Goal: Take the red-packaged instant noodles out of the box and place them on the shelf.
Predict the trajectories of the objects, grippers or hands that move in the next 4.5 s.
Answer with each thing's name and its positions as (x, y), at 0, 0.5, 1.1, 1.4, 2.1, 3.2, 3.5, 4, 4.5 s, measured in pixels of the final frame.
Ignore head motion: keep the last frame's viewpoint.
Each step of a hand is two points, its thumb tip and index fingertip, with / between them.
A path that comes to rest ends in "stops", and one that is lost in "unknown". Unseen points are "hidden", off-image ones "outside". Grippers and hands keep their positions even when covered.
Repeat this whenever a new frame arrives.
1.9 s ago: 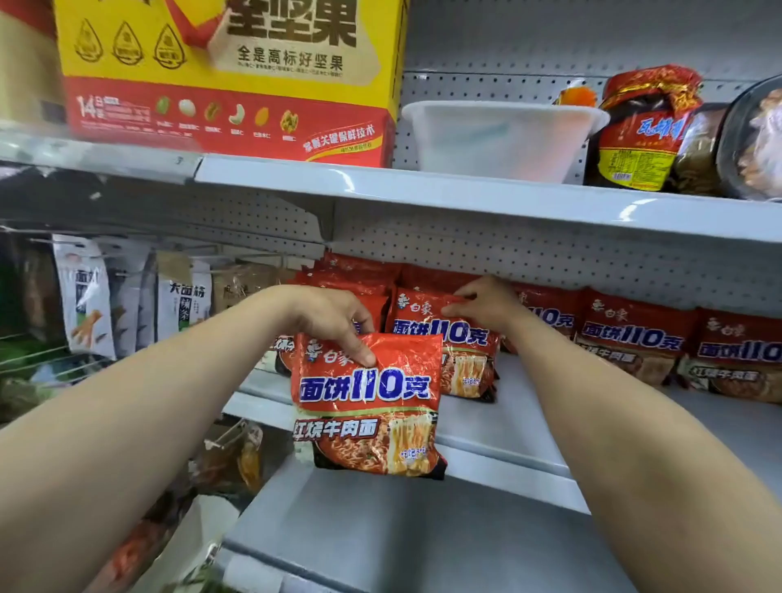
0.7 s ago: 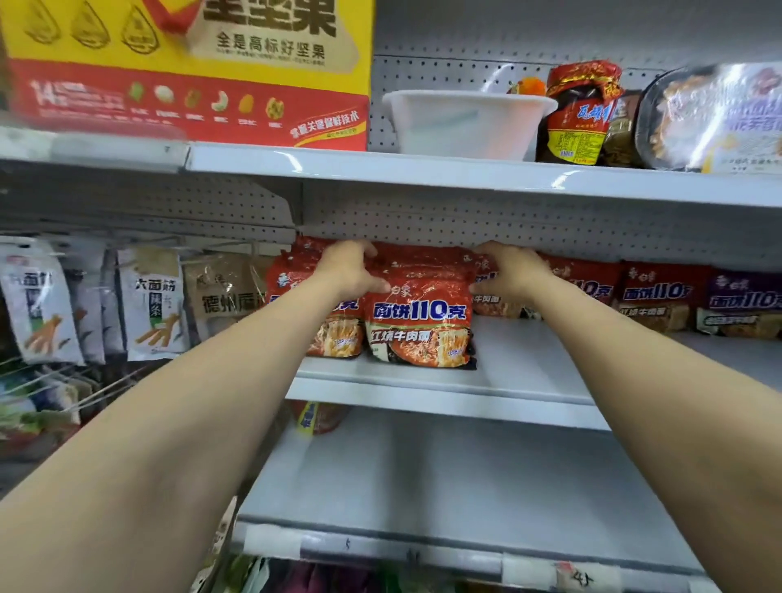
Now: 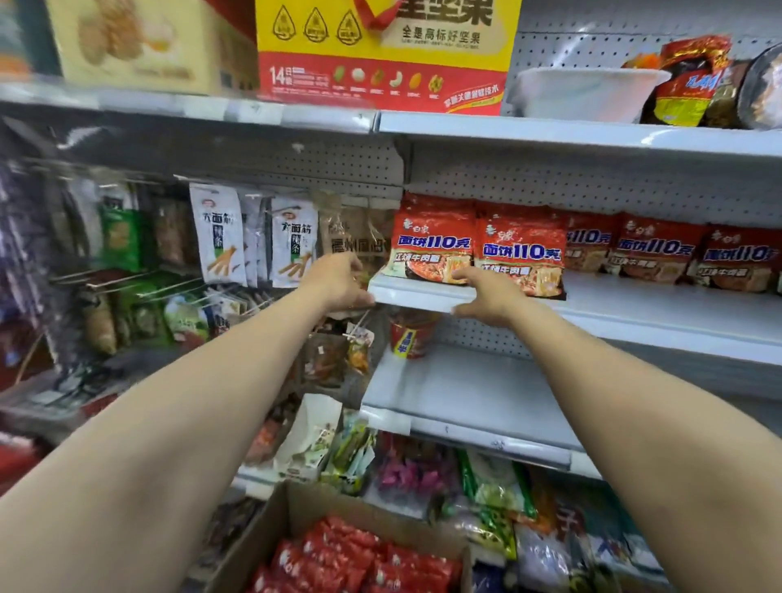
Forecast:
red instant noodle packet: hidden outside outside outside outside (310, 528) (319, 531) (364, 463) (444, 350)
red instant noodle packet: hidden outside outside outside outside (404, 570) (410, 540) (476, 467) (576, 334)
left hand: (377, 301)/(360, 270) (346, 413)/(328, 393) (329, 539)/(313, 531) (307, 581)/(296, 574) outside (307, 478)/(303, 482) (338, 477)/(324, 483) (371, 466)/(362, 452) (449, 340)/(443, 327)
right hand: (450, 312)/(455, 275) (405, 423)/(411, 392) (388, 574)/(394, 556) outside/(398, 588) outside (403, 550)/(415, 548) (409, 529)/(418, 527) (474, 454)/(493, 439) (580, 321)/(593, 308)

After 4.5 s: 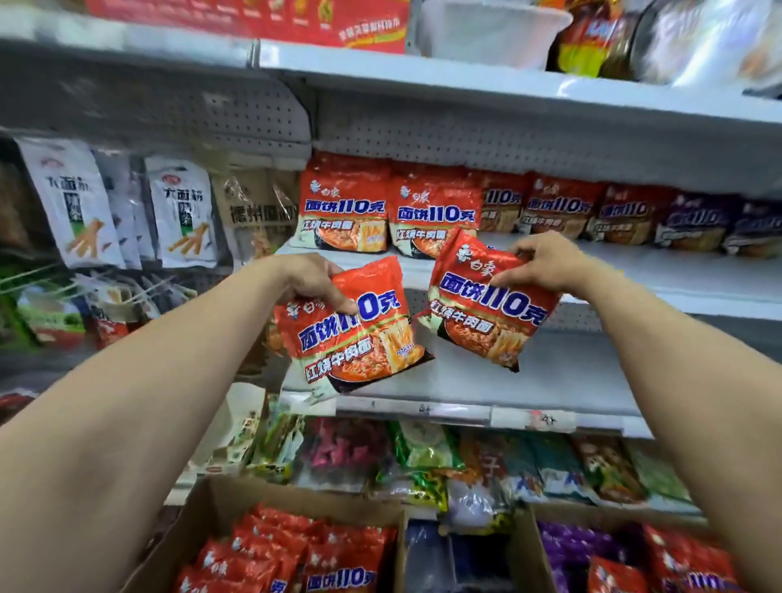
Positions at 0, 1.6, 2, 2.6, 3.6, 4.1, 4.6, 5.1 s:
red instant noodle packet: (353, 330) (484, 236) (515, 236) (510, 210) stops
red instant noodle packet: (489, 300) (501, 209) (498, 205) hidden hidden hidden hidden hidden
left hand: (358, 319)/(354, 304) (494, 220)/(472, 206) (525, 222)/(504, 210) (517, 202)/(512, 183) (419, 205)/(393, 183) (314, 309)/(285, 286) (265, 446)/(240, 432) (246, 554)/(226, 551)
right hand: (491, 287)/(502, 272) (503, 197)/(502, 188) (506, 191)/(506, 173) (556, 180)/(559, 167) (486, 212)/(498, 177) (392, 312)/(403, 272) (338, 445)/(344, 405) (334, 565)/(336, 532)

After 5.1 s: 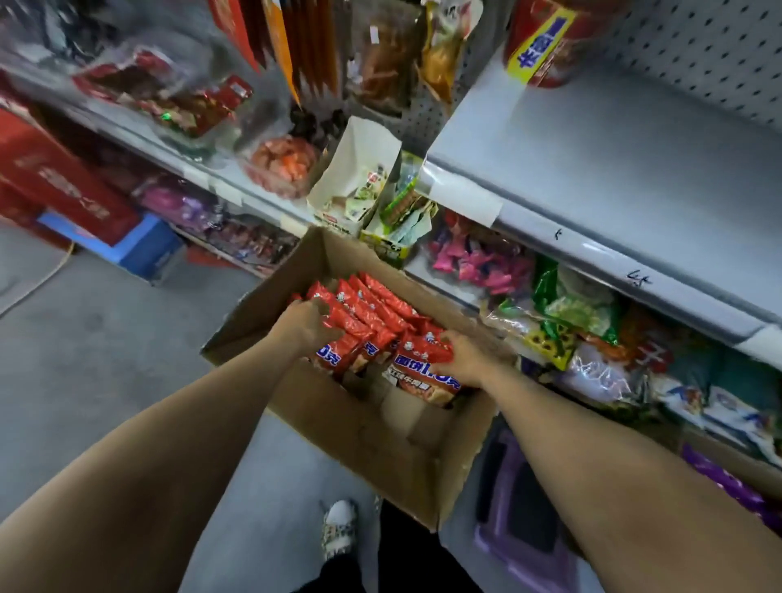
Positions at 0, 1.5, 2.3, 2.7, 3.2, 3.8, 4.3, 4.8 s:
red instant noodle packet: (328, 350) (333, 330) (433, 268) (740, 282) outside outside outside outside
red instant noodle packet: (426, 370) (432, 345) (665, 329) outside hidden hidden outside outside
left hand: (343, 331)/(327, 316) (324, 324)/(323, 301) (447, 242)/(413, 213) outside/(781, 154) unknown
right hand: (427, 377)/(437, 343) (438, 350)/(452, 331) (685, 323)/(724, 285) outside unknown

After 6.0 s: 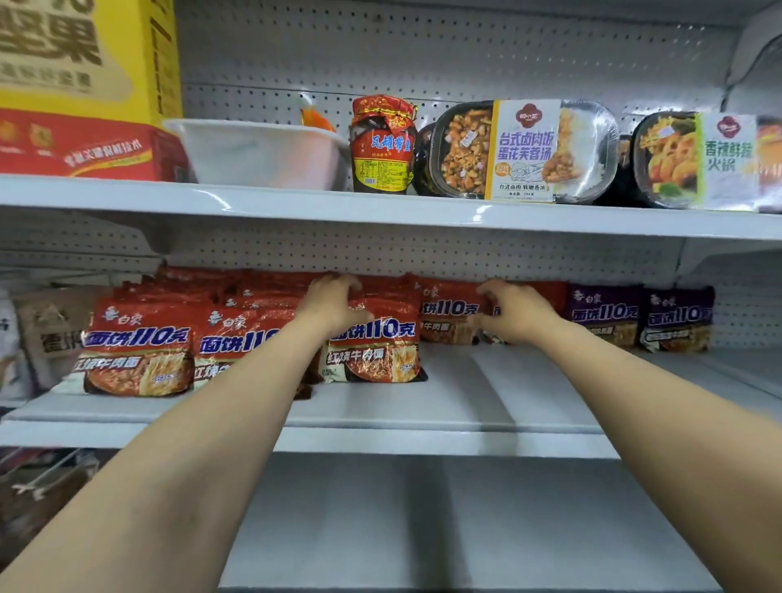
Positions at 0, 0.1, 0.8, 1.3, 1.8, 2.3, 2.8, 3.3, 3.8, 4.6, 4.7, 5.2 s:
red instant noodle packet: outside outside outside outside outside outside outside outside outside outside outside (368, 592)
red instant noodle packet: outside outside outside outside outside outside outside outside outside outside outside (582, 546)
left hand: (376, 317)/(361, 288) (369, 326)/(353, 293) (147, 521)/(107, 474) outside outside outside outside outside outside outside outside (368, 552)/(332, 505)
right hand: (469, 320)/(479, 290) (464, 326)/(477, 293) (294, 473)/(314, 410) (62, 580)/(109, 516) outside outside outside outside outside outside outside/(511, 576) (581, 525)/(586, 470)

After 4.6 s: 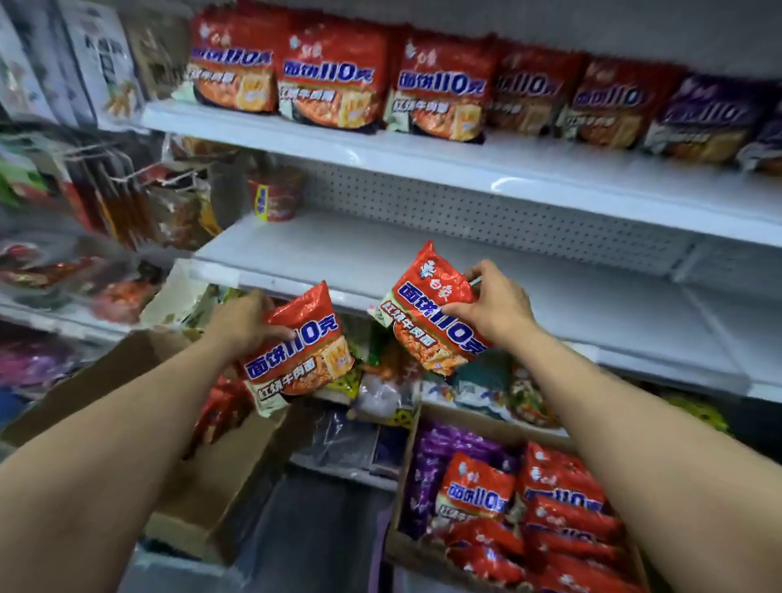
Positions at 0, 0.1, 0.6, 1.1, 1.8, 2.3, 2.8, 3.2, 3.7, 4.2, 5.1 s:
red instant noodle packet: (293, 350) (323, 337) (403, 241) (400, 167) (339, 196) (325, 198) (326, 196) (373, 184) (478, 174) (529, 159) (571, 65)
red instant noodle packet: (433, 311) (471, 298) (563, 248) (544, 182) (490, 110) (438, 96) (433, 104) (439, 89) (445, 79) stops
left hand: (298, 338)/(269, 315) (327, 320)/(297, 297) (405, 220)/(383, 191) (403, 145)/(388, 121) (346, 173)/(331, 153) (327, 172)/(316, 154) (328, 172)/(316, 157) (376, 155)/(364, 139) (490, 143)/(473, 118) (543, 127)/(531, 93) (492, 53)/(479, 43)
right hand: (437, 309)/(465, 283) (478, 293)/(508, 265) (577, 233)/(600, 201) (563, 157)/(578, 134) (504, 81)/(514, 59) (435, 67)/(439, 40) (429, 79)/(434, 56) (433, 70)/(436, 51) (500, 134)/(486, 100) (544, 126)/(544, 104) (593, 39)/(595, 28)

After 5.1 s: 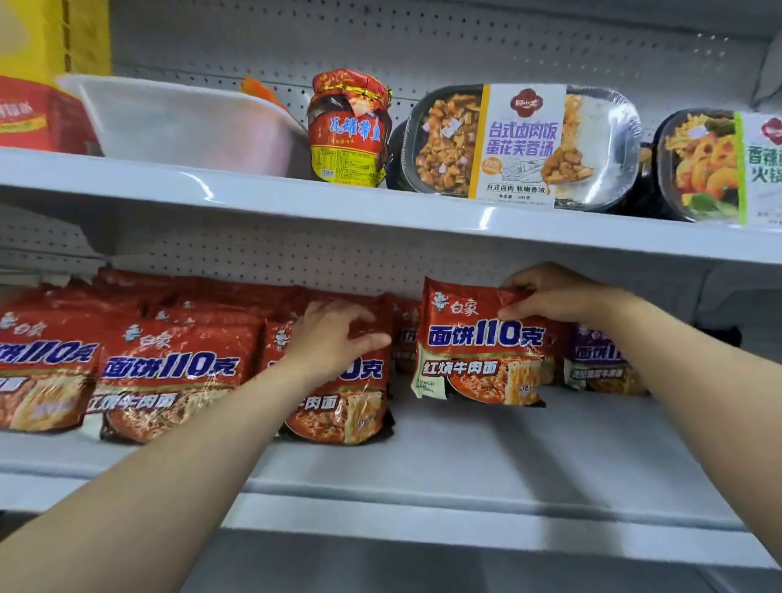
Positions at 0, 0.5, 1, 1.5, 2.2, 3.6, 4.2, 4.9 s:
red instant noodle packet: (481, 345) (441, 346) (436, 343) (437, 344) (499, 401) hidden hidden hidden
left hand: (388, 332)/(373, 315) (381, 337)/(363, 314) (381, 339)/(362, 319) (384, 339)/(355, 317) outside/(245, 534) outside outside outside
right hand: (496, 316)/(494, 302) (449, 325)/(450, 312) (445, 321)/(450, 303) (453, 333)/(461, 304) (482, 562)/(487, 454) outside outside outside

